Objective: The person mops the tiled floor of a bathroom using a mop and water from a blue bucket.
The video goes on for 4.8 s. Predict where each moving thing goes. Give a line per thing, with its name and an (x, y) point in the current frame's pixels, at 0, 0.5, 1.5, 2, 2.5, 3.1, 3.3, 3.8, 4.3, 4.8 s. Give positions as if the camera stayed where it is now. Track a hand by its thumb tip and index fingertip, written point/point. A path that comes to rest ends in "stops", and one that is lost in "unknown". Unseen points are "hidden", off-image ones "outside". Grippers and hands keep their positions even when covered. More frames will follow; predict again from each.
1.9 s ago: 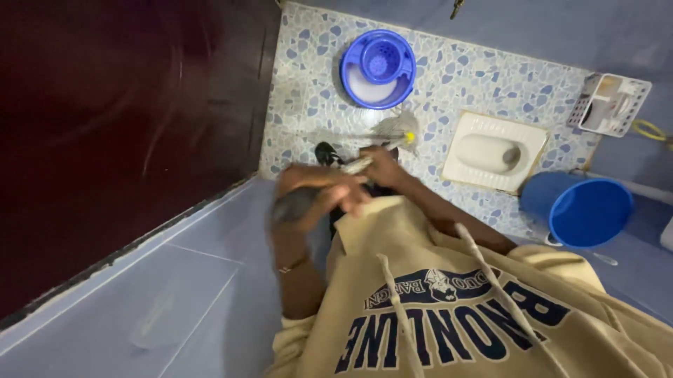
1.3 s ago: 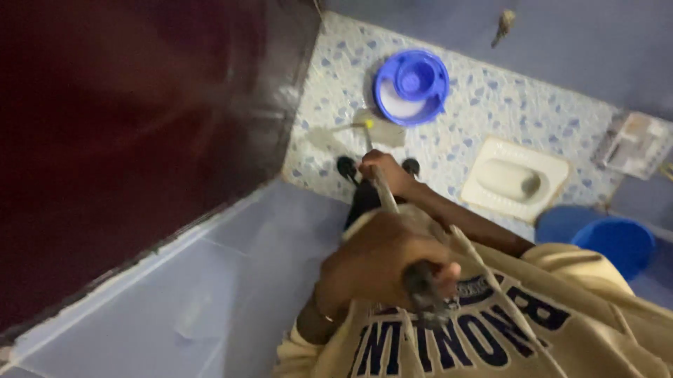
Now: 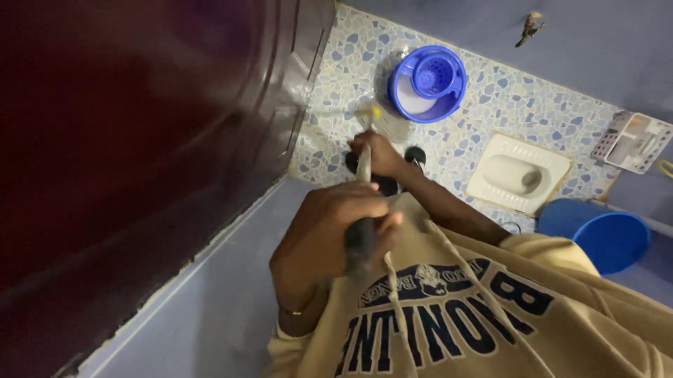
string mop with long handle: (365, 161) (395, 116) (455, 89) (408, 157) (411, 177) (411, 127) (404, 151) (425, 154) (421, 123) (399, 207)
left hand: (400, 223)/(371, 230) (442, 170)/(424, 182) (589, 122)/(557, 135) (550, 170)/(531, 185) (557, 206)/(531, 187) (506, 168)/(498, 165) (552, 180)/(529, 171) (558, 158)/(554, 146) (509, 182)/(496, 181) (520, 221)/(507, 207)
right hand: (354, 150)/(360, 152) (374, 106)/(375, 104) (416, 83)/(412, 80) (377, 150)/(375, 155) (376, 175)/(371, 172) (379, 111)/(372, 107) (373, 146)/(368, 149) (392, 160)/(381, 157) (403, 113)/(402, 110) (399, 205)/(391, 202)

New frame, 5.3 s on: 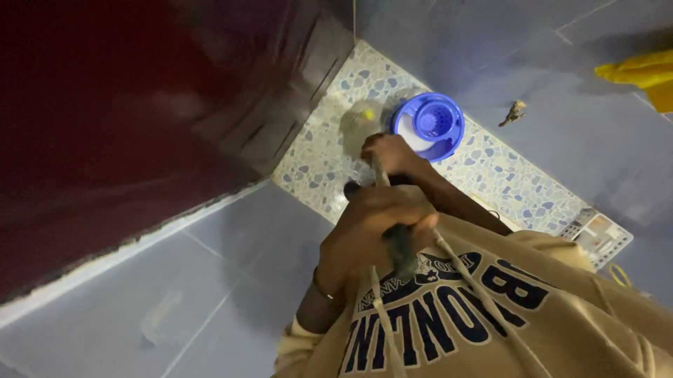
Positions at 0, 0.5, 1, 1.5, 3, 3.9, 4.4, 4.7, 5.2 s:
string mop with long handle: (380, 170) (399, 70) (388, 165) (402, 251) (434, 248) (397, 222) (422, 239) (437, 242) (395, 224)
left hand: (439, 221)/(414, 229) (460, 61)/(418, 75) (438, 249)/(437, 247) (380, 289)/(379, 277) (443, 266)/(445, 258) (452, 259)/(455, 239) (421, 240)/(418, 240) (502, 274)/(504, 279) (497, 269)/(475, 243)
right hand: (369, 164)/(366, 158) (375, 78)/(378, 84) (371, 170)/(364, 175) (404, 233)/(397, 234) (426, 223)/(421, 231) (375, 199)/(373, 197) (416, 222)/(414, 228) (408, 211)/(412, 223) (375, 198)/(375, 199)

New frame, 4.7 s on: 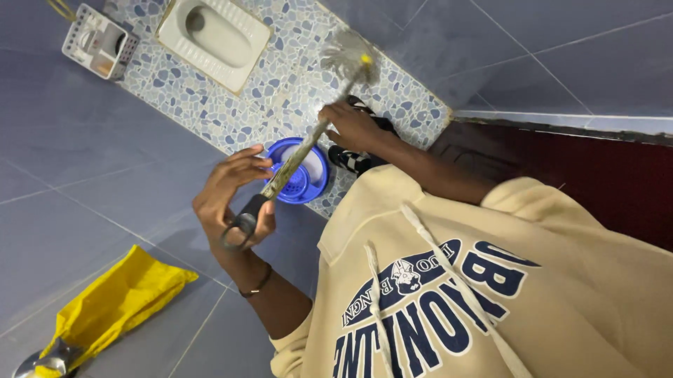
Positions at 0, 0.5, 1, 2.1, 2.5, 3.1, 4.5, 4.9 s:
string mop with long handle: (312, 139) (353, 148) (323, 107) (308, 78) (295, 42) (286, 112) (285, 91) (310, 73)
left hand: (280, 192)/(270, 170) (277, 177)/(297, 192) (342, 160)/(341, 175) (330, 108)/(316, 119) (340, 52)/(336, 71) (212, 139)/(235, 135) (287, 154)/(288, 150) (229, 43)/(240, 53)
right hand: (329, 136)/(324, 122) (360, 143)/(360, 140) (316, 93)/(325, 94) (314, 81)/(320, 79) (301, 59)/(297, 44) (307, 122)/(301, 107) (307, 97)/(296, 86) (330, 97)/(332, 91)

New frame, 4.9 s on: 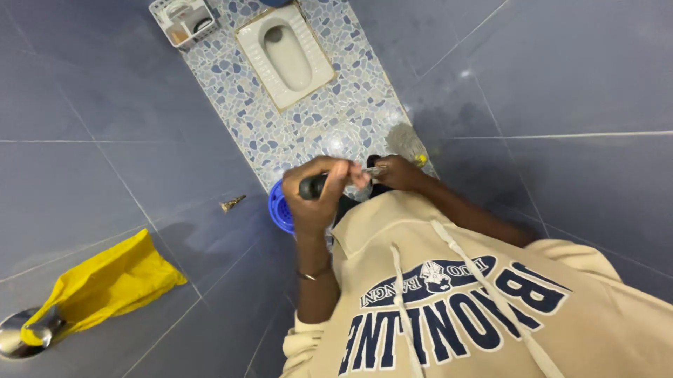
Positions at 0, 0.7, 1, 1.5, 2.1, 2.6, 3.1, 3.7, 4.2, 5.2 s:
string mop with long handle: (373, 171) (356, 89) (314, 52) (300, 40) outside outside (281, 9) (279, 15) (326, 49) (332, 75)
left hand: (347, 165)/(348, 170) (392, 131)/(366, 146) (309, 76)/(298, 84) outside outside outside outside (263, 18)/(240, 30) outside (322, 82)/(326, 103)
right hand: (371, 179)/(375, 175) (347, 89)/(352, 86) (321, 68)/(323, 64) (323, 78)/(327, 75) outside (286, 28)/(291, 17) (306, 42)/(316, 55) (289, 32)/(297, 27) (345, 92)/(346, 94) (325, 88)/(338, 84)

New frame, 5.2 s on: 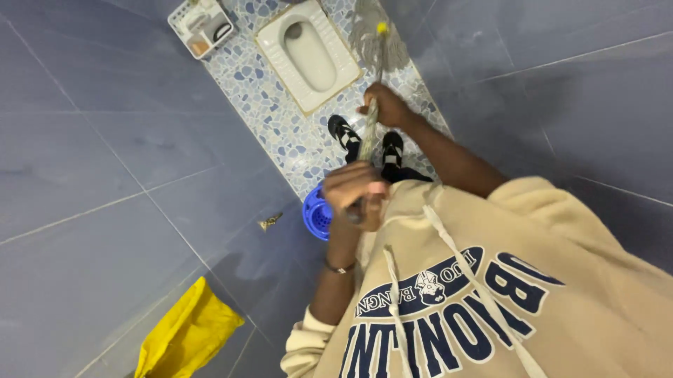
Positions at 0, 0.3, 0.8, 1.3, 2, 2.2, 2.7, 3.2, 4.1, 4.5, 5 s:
string mop with long handle: (371, 121) (368, 144) (410, 170) (386, 140) (425, 220) (413, 237) (406, 223) (431, 241) (362, 228) (388, 239) (374, 272)
left hand: (379, 182)/(380, 194) (302, 133)/(329, 155) (398, 165)/(379, 187) (403, 220)/(384, 231) (400, 210)/(392, 229) (395, 275)/(375, 286) (429, 338)/(409, 337) (411, 254)/(411, 263) (355, 306)/(352, 298) (348, 250)/(340, 271) (354, 364)/(352, 357)
right hand: (357, 112)/(371, 106) (376, 149)/(379, 140) (408, 163)/(411, 168) (366, 125)/(378, 126) (426, 212)/(430, 209) (410, 215)/(412, 215) (379, 187)/(390, 185) (421, 222)/(426, 225) (337, 197)/(355, 199) (382, 221)/(389, 223) (361, 227)/(371, 235)

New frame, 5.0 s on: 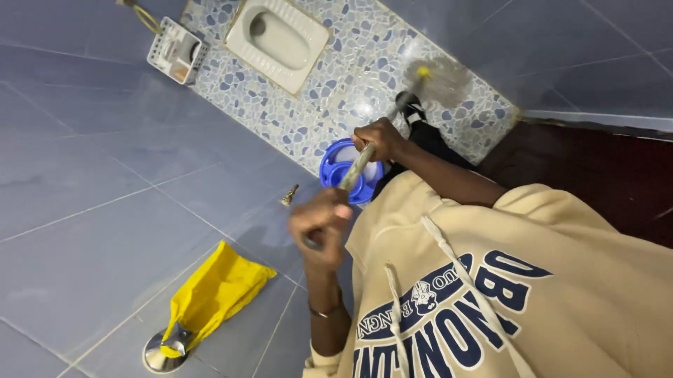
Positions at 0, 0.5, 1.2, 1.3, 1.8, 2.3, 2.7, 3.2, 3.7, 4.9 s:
string mop with long handle: (365, 156) (327, 129) (401, 148) (393, 140) (357, 96) (420, 112) (436, 27) (448, 56) (456, 66) outside
left hand: (343, 213)/(345, 215) (284, 188)/(290, 202) (341, 172)/(341, 192) (356, 183)/(343, 211) (379, 131)/(376, 157) (515, 44)/(506, 79) (574, 26)/(561, 50) outside (453, 61)/(446, 69) (451, 5)/(448, 4)
right hand: (353, 140)/(368, 144) (315, 125)/(329, 125) (393, 140)/(402, 149) (381, 134)/(391, 142) (342, 103)/(358, 101) (401, 139)/(419, 132) (403, 40)/(414, 39) (420, 94)/(422, 87) outside outside

